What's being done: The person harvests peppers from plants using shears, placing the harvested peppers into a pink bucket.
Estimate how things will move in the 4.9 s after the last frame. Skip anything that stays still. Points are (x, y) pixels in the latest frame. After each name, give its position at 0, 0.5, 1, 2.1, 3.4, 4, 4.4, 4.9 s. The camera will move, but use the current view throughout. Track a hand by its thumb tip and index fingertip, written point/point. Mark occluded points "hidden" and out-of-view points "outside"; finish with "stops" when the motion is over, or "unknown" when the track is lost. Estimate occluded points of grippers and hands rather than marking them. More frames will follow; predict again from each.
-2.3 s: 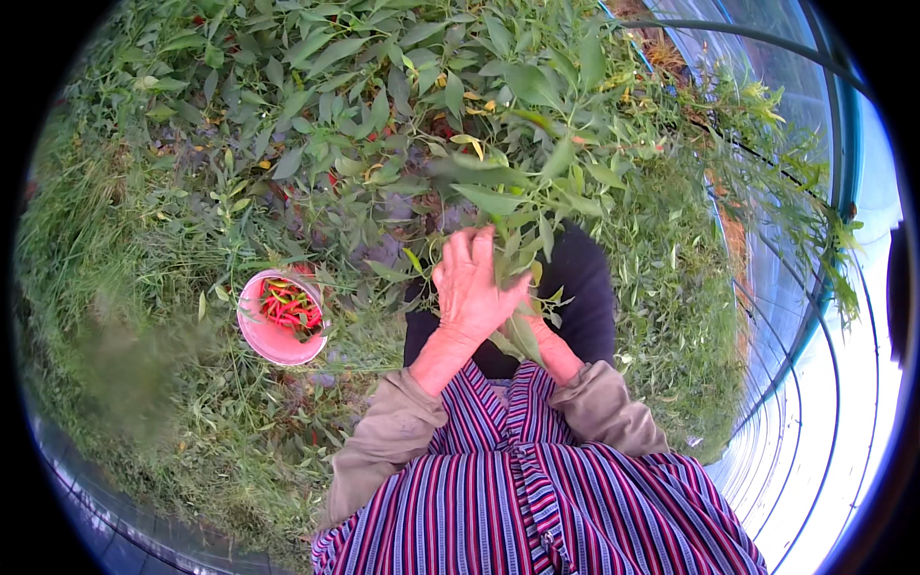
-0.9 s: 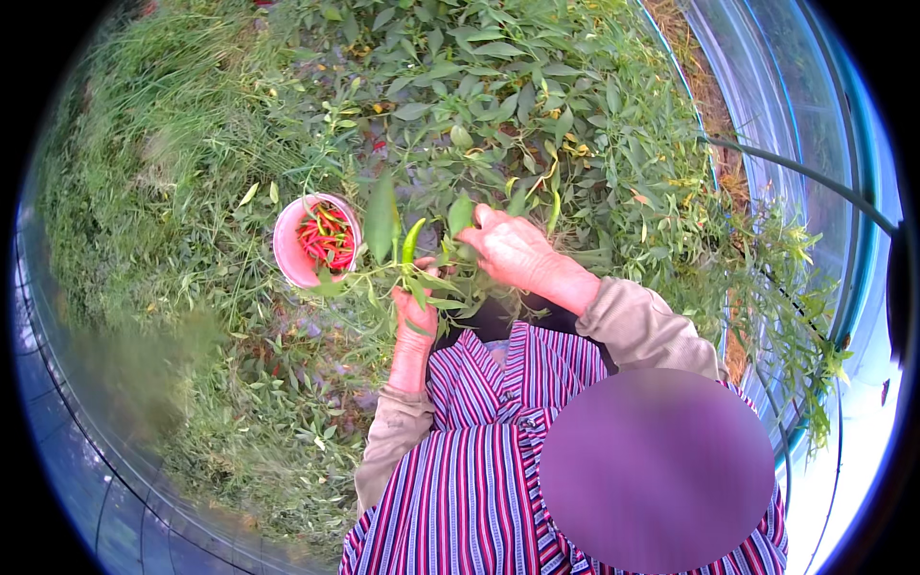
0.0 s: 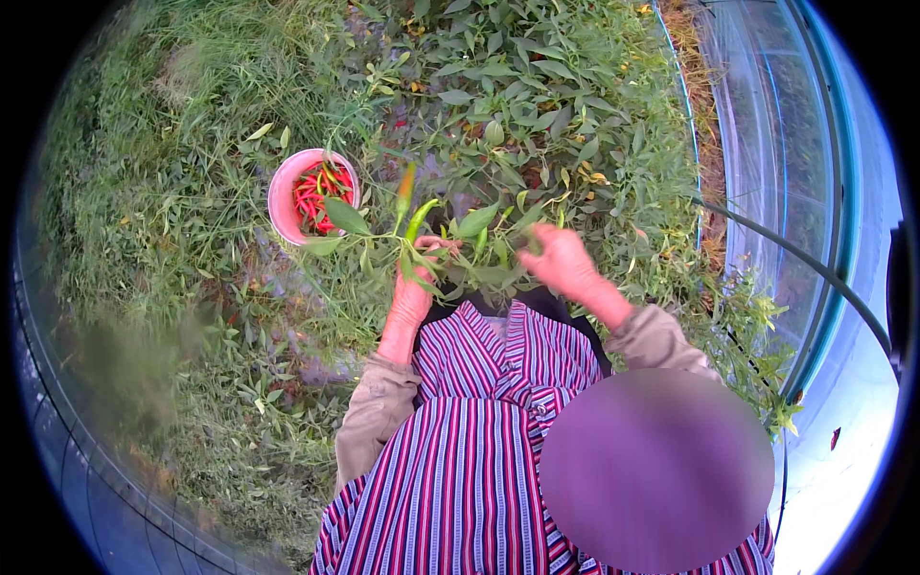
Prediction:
uprooted pepper plant: (453, 259) (442, 262) (468, 240) (461, 214) (484, 162) (459, 172) (434, 214) (443, 208)
handful of green peppers: (415, 213) (417, 221) (434, 210) hidden (682, 166) (349, 114) hidden hidden
left hand: (438, 248)/(438, 248) (450, 255)/(455, 256) (454, 248)/(462, 248) (487, 238)/(490, 224) (483, 192)/(473, 182) (479, 196)/(473, 187) (433, 218)/(444, 211) (309, 206)/(324, 204)
right hand: (519, 256)/(518, 239) (490, 289)/(490, 281) (502, 187)/(499, 178) (478, 223)/(479, 207) (685, 101)/(685, 128) outside/(316, 11) (420, 106)/(424, 93) (595, 233)/(590, 235)

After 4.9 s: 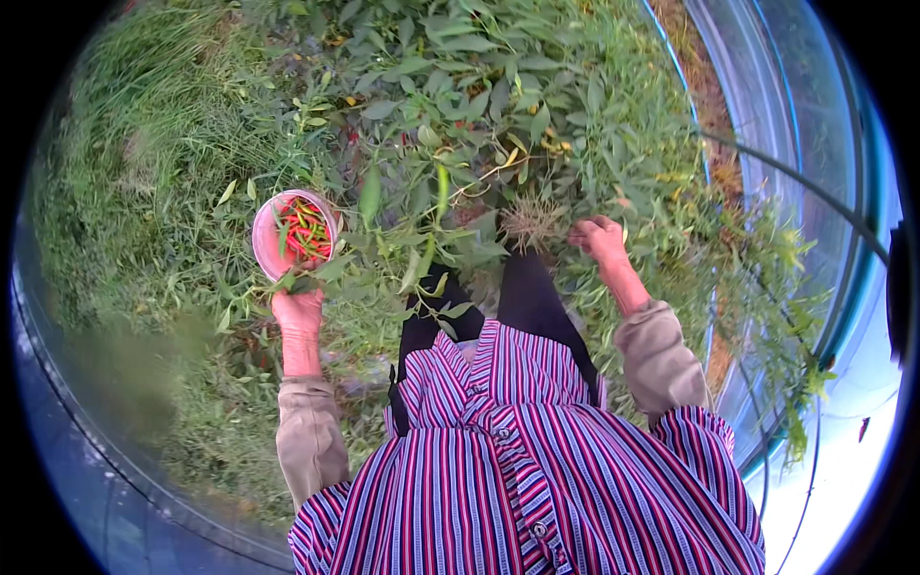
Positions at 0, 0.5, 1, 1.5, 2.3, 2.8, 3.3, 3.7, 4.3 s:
uprooted pepper plant: (417, 230) (414, 237) (447, 230) (413, 212) (425, 188) hidden hidden hidden hidden
leafy pepper plant: hidden hidden (480, 83) (480, 83) (480, 83) (486, 138) (538, 166) (497, 164) (441, 149)
left hand: (288, 270)/(301, 263) (283, 262)/(298, 256) (309, 260)/(330, 257) (275, 276)/(293, 265) (266, 184)/(290, 197) (621, 62)/(605, 65) (608, 180)/(627, 159) (557, 167)/(568, 158) (492, 172)/(507, 159)
right hand: (584, 220)/(579, 221) (436, 277)/(434, 259) (425, 324)/(442, 342) (566, 225)/(556, 236) (590, 115)/(585, 118) (526, 185)/(519, 182) (481, 226)/(490, 215) (554, 228)/(551, 217) (636, 141)/(630, 141)

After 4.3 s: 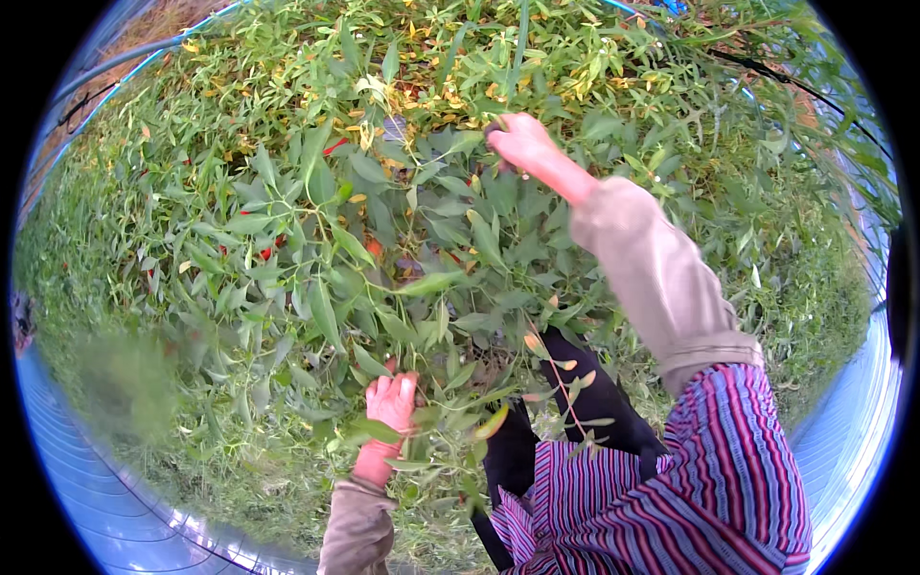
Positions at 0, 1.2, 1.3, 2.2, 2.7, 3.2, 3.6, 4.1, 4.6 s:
leafy pepper plant: (402, 323) (455, 295) (473, 299) (476, 280) (479, 288) (431, 296) (442, 302) (449, 300) (455, 299)
bunch of red peppers: hidden (552, 232) (565, 250) (527, 337) (587, 352) (655, 268) (505, 185) (525, 228) (486, 237)
left hand: (423, 392)/(421, 369) (466, 333)/(464, 307) (493, 275)/(485, 257) (500, 274)/(483, 237) (498, 280)/(480, 269) (393, 291)/(393, 283) (461, 304)/(455, 286) (480, 333)/(479, 320) (481, 336)/(483, 318)
right hand: (509, 133)/(507, 133) (521, 258)/(528, 237) (522, 266)/(526, 254) (497, 337)/(499, 308) (563, 376)/(571, 367) (618, 285)/(617, 297) (497, 221)/(505, 225) (519, 258)/(522, 259) (480, 276)/(499, 269)

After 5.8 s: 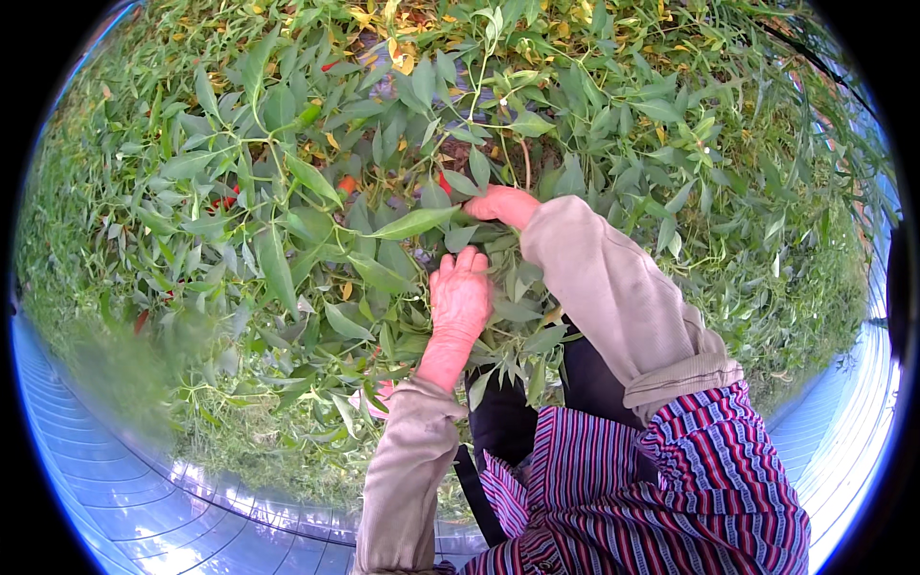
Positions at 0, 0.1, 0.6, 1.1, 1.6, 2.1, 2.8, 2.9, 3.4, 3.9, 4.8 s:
leafy pepper plant: (438, 233) (434, 239) (436, 229) (372, 269) (393, 286) (448, 256) (439, 267) (442, 265) (432, 271) (427, 275) (435, 281)
bunch of red peppers: (448, 184) (456, 169) (542, 293) (454, 359) (336, 433) hidden hidden hidden hidden hidden hidden
left hand: (483, 283)/(480, 266) (479, 287)/(474, 266) (497, 288)/(489, 259) (495, 281)/(486, 264) (484, 295)/(484, 280) (453, 321)/(456, 309) (439, 336)/(439, 318) (442, 337)/(444, 320) (447, 345)/(452, 331) (462, 350)/(463, 325) (480, 353)/(471, 327)
right hand: (456, 219)/(460, 210) (459, 215)/(466, 213) (494, 348)/(502, 306) (377, 431)/(362, 372) (363, 479)/(342, 465) (507, 172)/(516, 171) (504, 209)/(501, 205) (505, 212)/(502, 210) (516, 225)/(513, 221) (526, 244)/(522, 236) (442, 216)/(438, 206)

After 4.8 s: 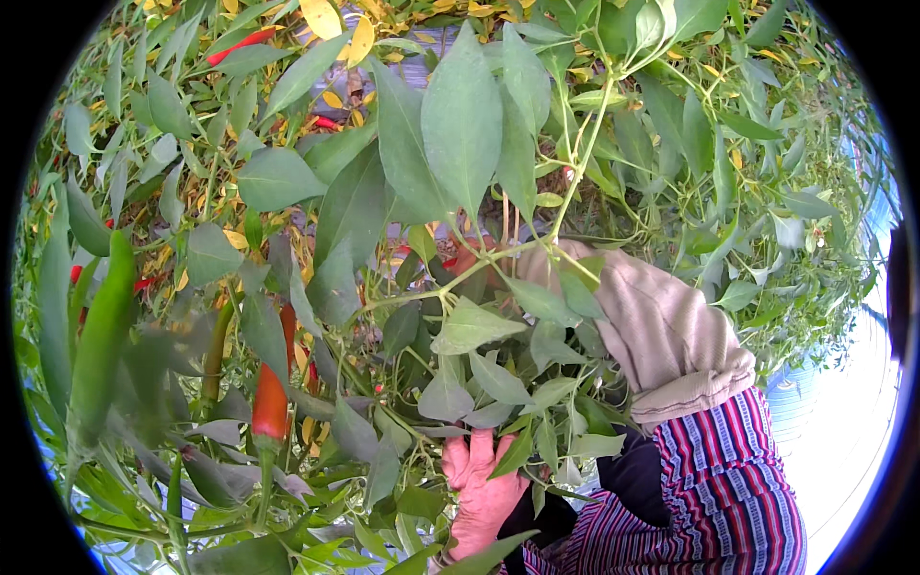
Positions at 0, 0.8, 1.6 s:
leafy pepper plant: (453, 359) (464, 343) (476, 328)
red pepper: (454, 259) (532, 187) (692, 398)
left hand: (525, 456)/(512, 426) (512, 451)/(501, 430) (503, 432)/(500, 419)
right hand: (465, 267)/(457, 249) (525, 215)/(511, 203) (675, 421)/(672, 404)

